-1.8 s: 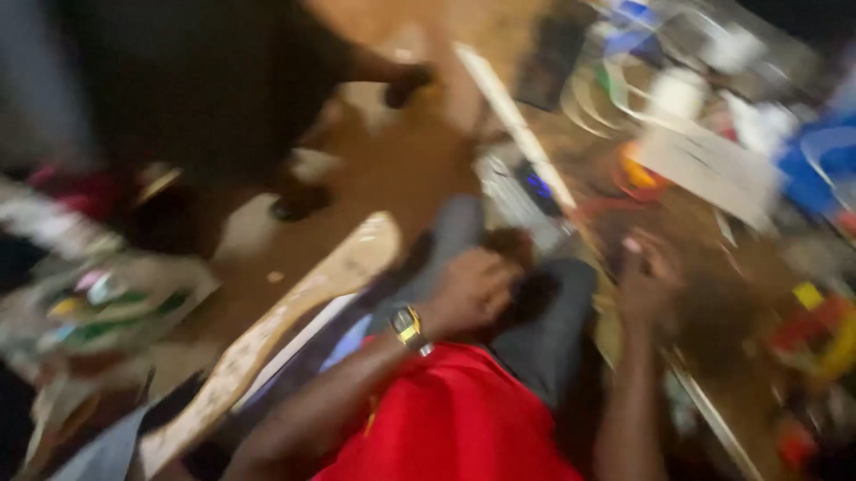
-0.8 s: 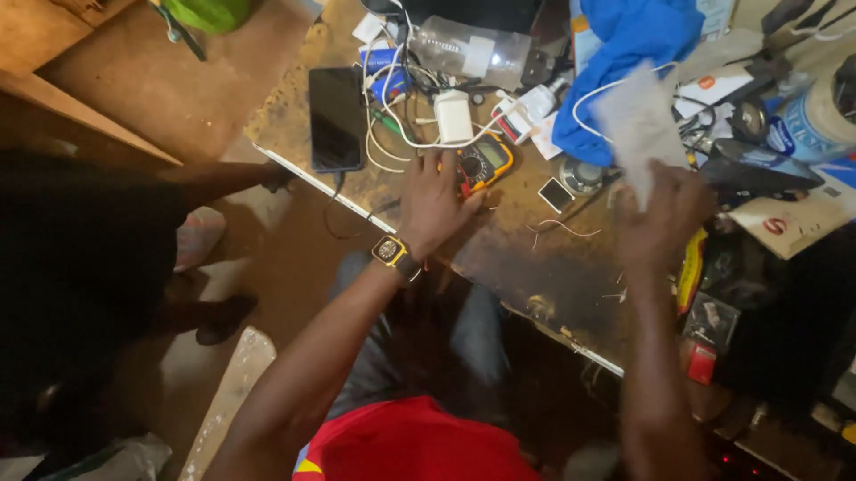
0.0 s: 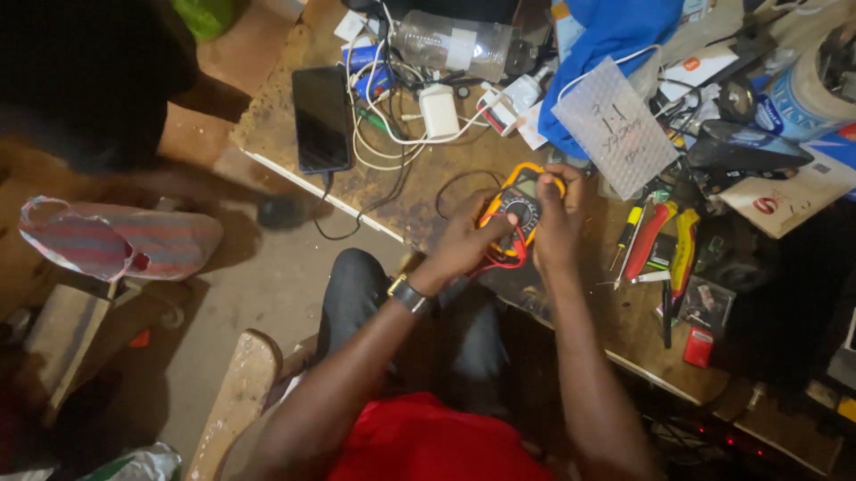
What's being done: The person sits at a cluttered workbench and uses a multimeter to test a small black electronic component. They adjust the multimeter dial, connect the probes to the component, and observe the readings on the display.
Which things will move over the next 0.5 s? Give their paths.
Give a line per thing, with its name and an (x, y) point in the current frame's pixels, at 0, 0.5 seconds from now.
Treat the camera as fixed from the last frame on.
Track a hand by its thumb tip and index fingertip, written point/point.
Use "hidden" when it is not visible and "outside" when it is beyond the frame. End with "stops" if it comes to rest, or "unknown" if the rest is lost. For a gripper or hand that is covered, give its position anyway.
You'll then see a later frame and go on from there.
right hand: (548, 177)/(551, 168) (543, 145)/(546, 149)

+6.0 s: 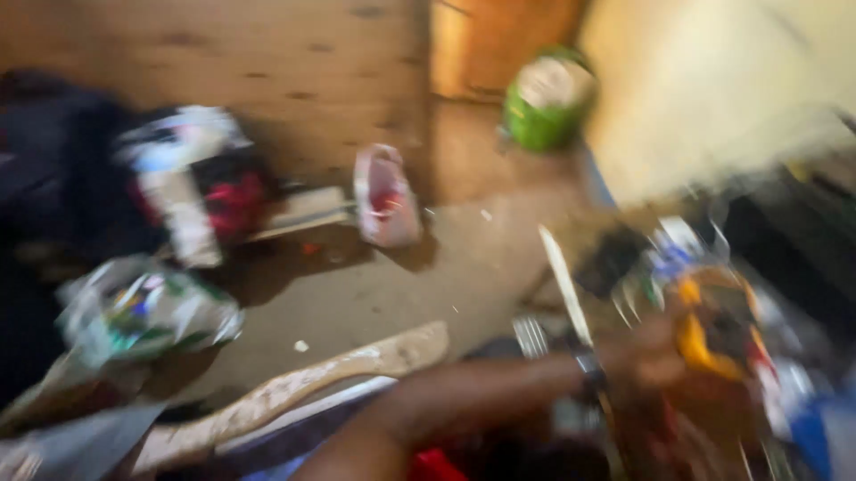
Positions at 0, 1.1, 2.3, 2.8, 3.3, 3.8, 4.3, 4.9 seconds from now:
orange digital multimeter: (718, 325) (738, 367) (668, 398) (695, 432) (699, 429) (704, 423) (703, 428) (704, 430)
red test lead with probe: hidden (714, 436) (679, 451) (662, 459) (688, 457) (681, 421) stops
left hand: (713, 302)/(741, 300) (719, 316)/(777, 366) (668, 352)/(701, 387) (692, 390)/(700, 411) (703, 398)/(715, 411) (654, 309)/(637, 285) (637, 260)/(617, 217) (647, 280)/(634, 237)

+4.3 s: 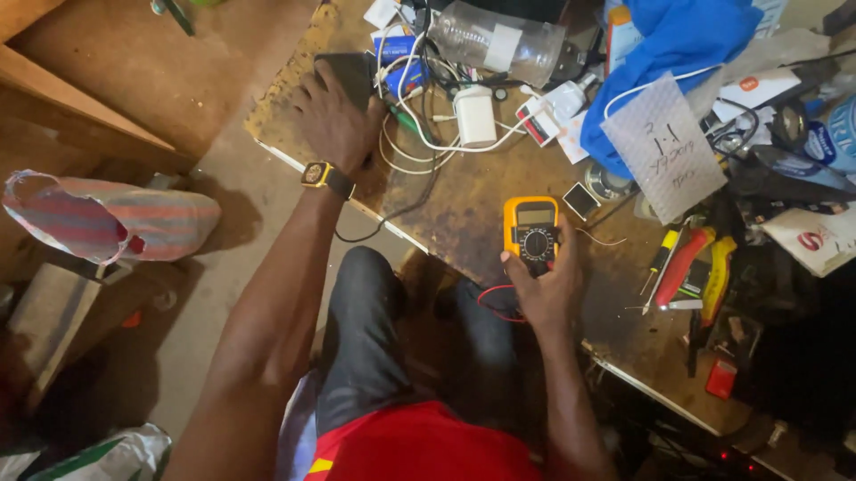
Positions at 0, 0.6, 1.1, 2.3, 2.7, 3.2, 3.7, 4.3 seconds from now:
orange digital multimeter: (532, 237) (533, 240) (544, 232) (518, 226) stops
left hand: (382, 98)/(321, 65) (393, 131)/(339, 92) (517, 201)/(540, 203) (501, 185)/(539, 199) (502, 188)/(540, 203) (498, 191)/(533, 197) (494, 192)/(533, 196) (500, 196)/(536, 200)
right hand: (509, 255)/(564, 216) (509, 255)/(564, 218) (511, 252)/(582, 215) (520, 237)/(516, 227) (524, 243)/(517, 227) (531, 235)/(531, 229) (507, 229)/(532, 242) (513, 233)/(536, 231)

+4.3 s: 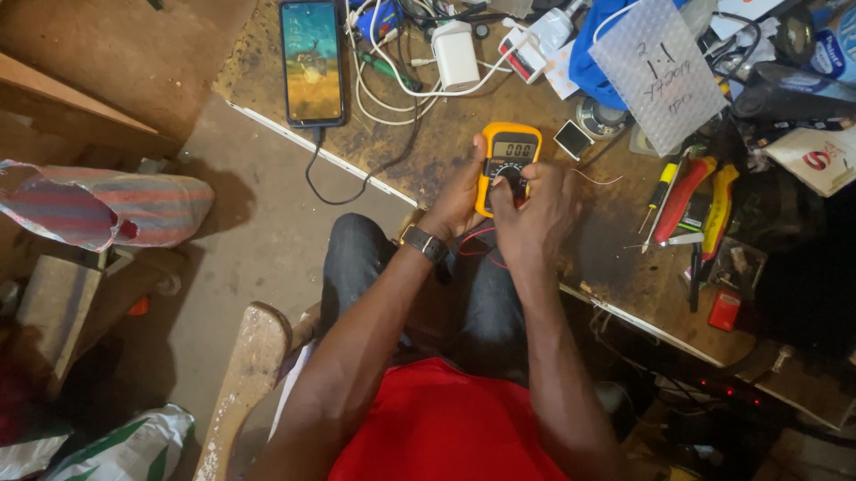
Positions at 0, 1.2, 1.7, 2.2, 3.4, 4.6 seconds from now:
red test lead with probe: (473, 242) (491, 241) stops
right hand: (500, 180)/(524, 175) (514, 186)/(516, 173) (512, 191)/(505, 171) (497, 191)/(513, 179) (502, 185)/(519, 184) (515, 187)/(521, 186)

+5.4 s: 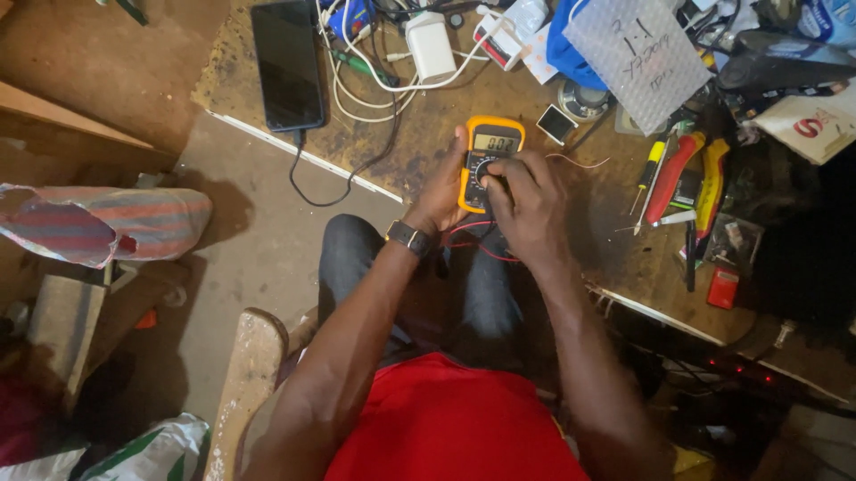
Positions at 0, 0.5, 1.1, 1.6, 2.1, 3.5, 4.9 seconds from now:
orange digital multimeter: (491, 164) (491, 163) (489, 163) (490, 164) (490, 168) (489, 162) (460, 153)
red test lead with probe: (465, 232) (466, 234) (466, 232) (468, 232) (467, 235) (474, 234) (535, 327)
black test lead with probe: (483, 240) hidden hidden hidden hidden (487, 233) (511, 315)
left hand: (467, 123)/(513, 136) (465, 124)/(511, 133) (467, 126)/(512, 135) (467, 126)/(510, 134) (470, 133)/(502, 138) (461, 134)/(508, 146) (460, 122)/(441, 142)
right hand: (485, 176)/(490, 167) (482, 169)/(494, 172) (496, 178)/(495, 171) (498, 181)/(495, 173) (502, 184)/(496, 176) (523, 237)/(533, 215) (627, 430)/(580, 430)

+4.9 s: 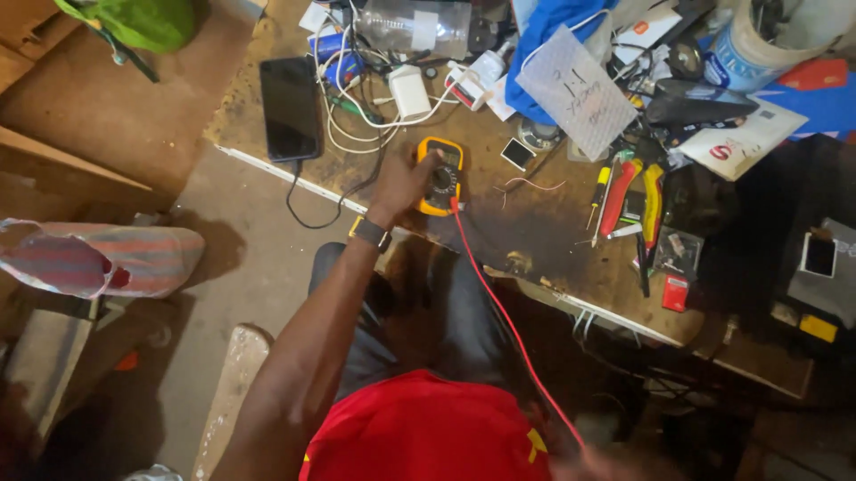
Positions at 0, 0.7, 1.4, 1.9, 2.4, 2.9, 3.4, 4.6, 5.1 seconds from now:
red test lead with probe: (512, 331) (438, 340) (538, 378) (521, 395) (500, 395) (441, 432) (495, 377) (519, 317) (511, 349)
black test lead with probe: (490, 321) hidden hidden (549, 409) (551, 425) (522, 422) (495, 419) (473, 446) (464, 375)
left hand: (440, 151)/(425, 169) (480, 411)/(467, 408) (475, 418)/(475, 388) (463, 377)/(476, 360) (442, 389)/(436, 380) (461, 386)/(467, 346) (471, 449)/(478, 374) (437, 436)/(449, 437) (419, 405)/(448, 405)
right hand: (599, 420)/(558, 428) (537, 403)/(513, 391) (746, 467)/(745, 472) (693, 417)/(704, 405) (697, 408)/(703, 399) (515, 454)/(513, 447) (602, 453)/(595, 409) (690, 456)/(676, 392) (638, 463)/(589, 392)

